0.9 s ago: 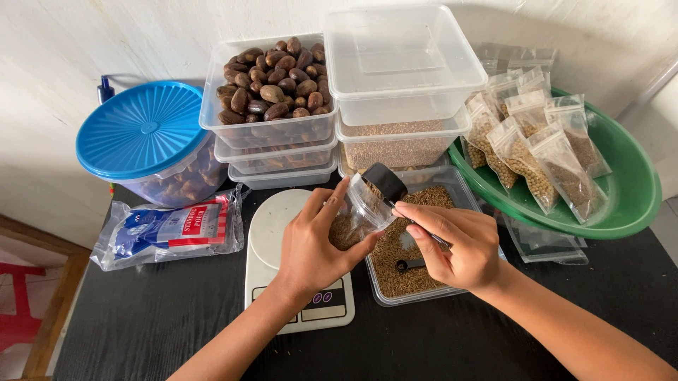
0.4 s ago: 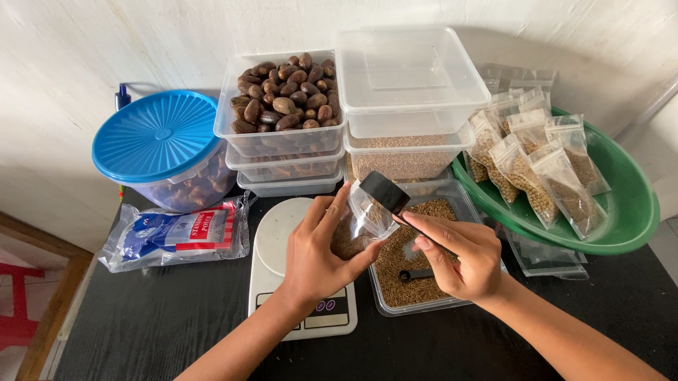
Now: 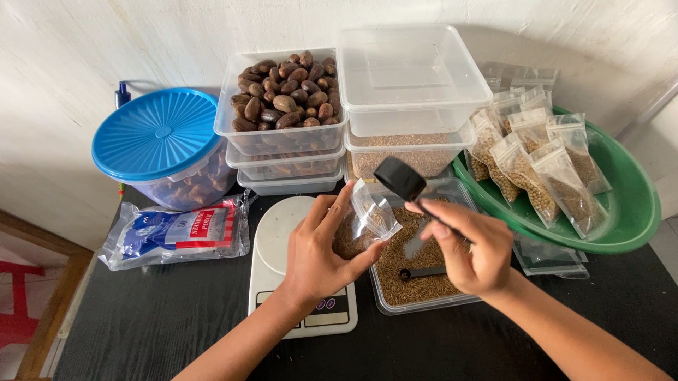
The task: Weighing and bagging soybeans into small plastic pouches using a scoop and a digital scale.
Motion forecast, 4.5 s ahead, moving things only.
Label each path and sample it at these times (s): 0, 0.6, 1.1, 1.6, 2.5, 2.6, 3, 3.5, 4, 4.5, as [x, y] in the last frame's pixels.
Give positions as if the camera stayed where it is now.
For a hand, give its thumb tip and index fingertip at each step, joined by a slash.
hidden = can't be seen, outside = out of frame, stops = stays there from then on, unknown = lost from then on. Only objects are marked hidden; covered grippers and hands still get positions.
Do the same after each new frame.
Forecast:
small clear zip pouch of seeds: [363, 222] [317, 195] [386, 240] [356, 267] [349, 279] [349, 279] [351, 278] [353, 272] [414, 222] [412, 224]
large black measuring scoop: [407, 185] [427, 239] stops
left hand: [383, 246]/[352, 184] [342, 221]/[316, 156] [399, 267]/[378, 198] [292, 279]/[281, 276] [266, 347]/[262, 236] [253, 360]/[261, 242] [317, 356]/[307, 250] [283, 337]/[282, 250] [432, 255]/[403, 175] [436, 265]/[409, 178]
right hand: [442, 226]/[421, 206] [420, 206]/[424, 190] [396, 256]/[408, 277] [386, 265]/[406, 295] [376, 277]/[392, 302] [375, 277]/[396, 302] [376, 276]/[375, 291] [380, 262]/[404, 290] [423, 240]/[422, 263] [468, 226]/[459, 214]

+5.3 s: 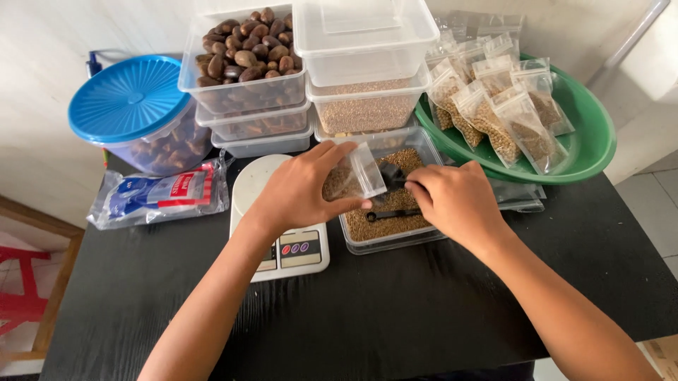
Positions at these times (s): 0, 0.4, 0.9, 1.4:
small clear zip pouch of seeds: [354, 176] [355, 166] [348, 186] [343, 184]
large black measuring scoop: [395, 179] [400, 171] [381, 206] [376, 213]
left hand: [363, 207]/[355, 148] [369, 198]/[352, 133] [366, 212]/[342, 155] [359, 206]/[335, 151]
right hand: [411, 182]/[413, 186] [415, 176]/[414, 173] [389, 201]/[383, 201] [388, 204]/[385, 218]

